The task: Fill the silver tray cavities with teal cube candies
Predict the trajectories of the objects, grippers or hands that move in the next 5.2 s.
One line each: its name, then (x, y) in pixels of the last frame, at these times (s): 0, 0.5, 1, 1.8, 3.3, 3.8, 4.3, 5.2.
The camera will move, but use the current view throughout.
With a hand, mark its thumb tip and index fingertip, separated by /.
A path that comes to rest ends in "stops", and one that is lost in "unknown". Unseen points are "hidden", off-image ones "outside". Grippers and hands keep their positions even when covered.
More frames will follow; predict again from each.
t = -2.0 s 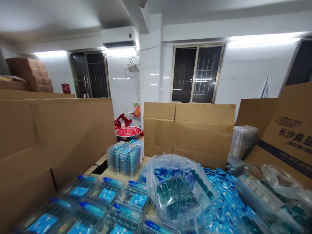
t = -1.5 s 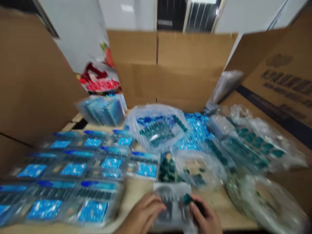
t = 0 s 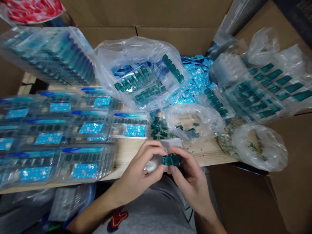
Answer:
teal cube candy: (172, 160) (169, 161) (163, 167) (149, 167) (161, 157) (167, 156) (173, 149) (172, 149)
left hand: (162, 161)/(168, 157) (160, 161)/(172, 154) (157, 161)/(168, 161) (147, 161)/(155, 160) (149, 166)/(155, 161) (142, 159)/(150, 159) (140, 159)/(147, 158) (152, 158)/(160, 155)
right hand: (171, 167)/(171, 147) (171, 165)/(164, 154) (167, 168)/(164, 164) (155, 167)/(150, 161) (164, 160)/(162, 156) (174, 155)/(171, 154) (173, 152)/(171, 152) (172, 159)/(170, 143)

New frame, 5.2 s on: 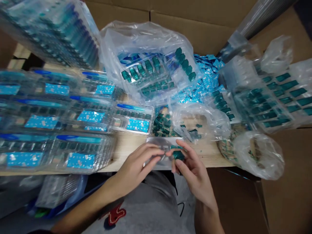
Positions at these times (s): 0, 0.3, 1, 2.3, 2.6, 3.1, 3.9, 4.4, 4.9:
teal cube candy: (178, 155) (172, 163) (163, 170) (167, 149) stops
teal cube candy: hidden hidden hidden hidden (166, 158) (151, 154) (159, 149) stops
teal cube candy: hidden hidden hidden hidden hidden hidden hidden (190, 126) (174, 156)
left hand: (157, 157)/(165, 154) (166, 166)/(172, 156) (154, 165)/(166, 164) (146, 154)/(153, 154) (167, 164)/(170, 155) (153, 155)/(152, 153) (159, 148)/(159, 149) (149, 149)/(156, 145) (169, 158)/(173, 150)
right hand: (177, 159)/(176, 143) (168, 170)/(171, 159) (161, 171)/(158, 166) (173, 145)/(167, 136) (187, 143)/(166, 131) (169, 161)/(167, 154) (183, 125)/(184, 122) (188, 126)/(185, 122) (174, 160)/(178, 154)

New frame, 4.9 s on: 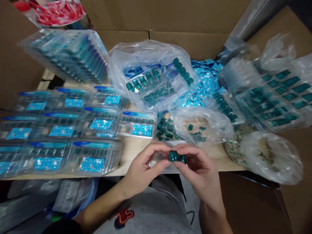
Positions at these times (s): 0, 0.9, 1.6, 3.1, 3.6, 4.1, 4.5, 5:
clear plastic cavity tray: (167, 154) (167, 154) (167, 154) (175, 169) outside outside hidden hidden
teal cube candy: (177, 152) (177, 152) (177, 152) (188, 159) hidden hidden hidden hidden
teal cube candy: (174, 157) (155, 152) (155, 152) (153, 145) hidden hidden hidden hidden
teal cube candy: hidden hidden (207, 145) hidden hidden outside (205, 176) (194, 171)
left hand: (169, 159)/(172, 151) (151, 161)/(155, 158) (159, 169)/(163, 165) (159, 176)/(170, 183) unknown
right hand: (174, 160)/(177, 154) (199, 146)/(200, 141) (208, 142)/(209, 139) (226, 200)/(206, 187) outside outside (196, 184)/(210, 160) (184, 176)/(190, 162)

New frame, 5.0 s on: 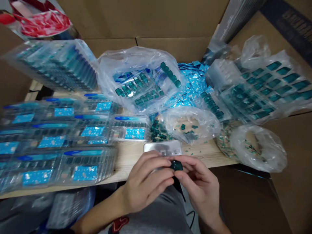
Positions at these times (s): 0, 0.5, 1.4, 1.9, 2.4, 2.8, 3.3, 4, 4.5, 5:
teal cube candy: (176, 166) (159, 169) (163, 164) (175, 162) (174, 150) stops
teal cube candy: hidden hidden hidden hidden hidden (181, 126) (176, 152) (168, 160) (175, 152) (173, 152)
left hand: (167, 172)/(172, 171) (157, 166)/(169, 162) (159, 161)/(166, 163) (162, 169)/(168, 161) (153, 165)/(160, 162) (152, 165)/(159, 162) (167, 159)/(171, 154) (164, 164)/(168, 161) (149, 165)/(153, 166) (153, 166)/(155, 166)
right hand: (172, 172)/(175, 158) (170, 173)/(168, 156) (187, 161)/(182, 154) (178, 165)/(174, 158) (178, 151)/(174, 150) (176, 122)/(176, 123) (174, 158)/(179, 146) (168, 164)/(170, 154) (182, 156)/(175, 150) (169, 156)/(161, 154)

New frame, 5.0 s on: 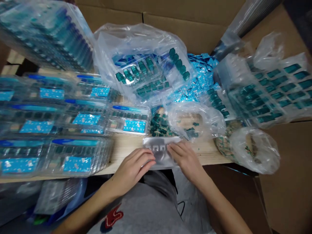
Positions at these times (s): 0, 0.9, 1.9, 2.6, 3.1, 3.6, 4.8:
teal cube candy: hidden (177, 121) (175, 146) hidden hidden (167, 158) hidden
left hand: (153, 162)/(156, 162) (151, 159)/(154, 158) (171, 150)/(174, 141) unknown
right hand: (169, 152)/(161, 150) (169, 127)/(169, 123) (173, 159)/(183, 134) unknown

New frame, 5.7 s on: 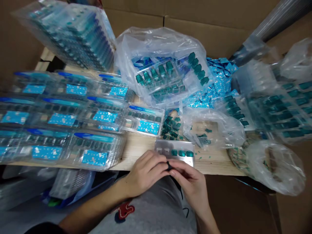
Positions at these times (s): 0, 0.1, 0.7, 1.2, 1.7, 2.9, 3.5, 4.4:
clear plastic cavity tray: (174, 155) (174, 155) (174, 155) (174, 155) (174, 155) (174, 155) (174, 155) (177, 163)
teal cube candy: (190, 154) (190, 154) (190, 154) (190, 154) (190, 154) (190, 154) (190, 154) (195, 158)
teal cube candy: (175, 153) (175, 153) (175, 153) (175, 153) (175, 153) hidden hidden (179, 158)
teal cube candy: (169, 166) (169, 167) (166, 152) (167, 152) stops
teal cube candy: hidden hidden hidden (199, 126) (200, 128) (171, 150) (159, 151) (162, 155)
left hand: (169, 171)/(169, 167) (164, 172)/(167, 167) (144, 156)/(151, 154) (142, 154)/(150, 153) (147, 154)/(154, 153) (137, 152)/(145, 152) (150, 159)/(155, 158) (176, 178)/(176, 181)
right hand: (170, 169)/(169, 163) (172, 167)/(170, 163) (168, 153)/(162, 151) (194, 124)/(191, 123) (195, 127)/(192, 125) (170, 155)/(168, 152) (159, 152)/(156, 148) (196, 176)/(198, 171)

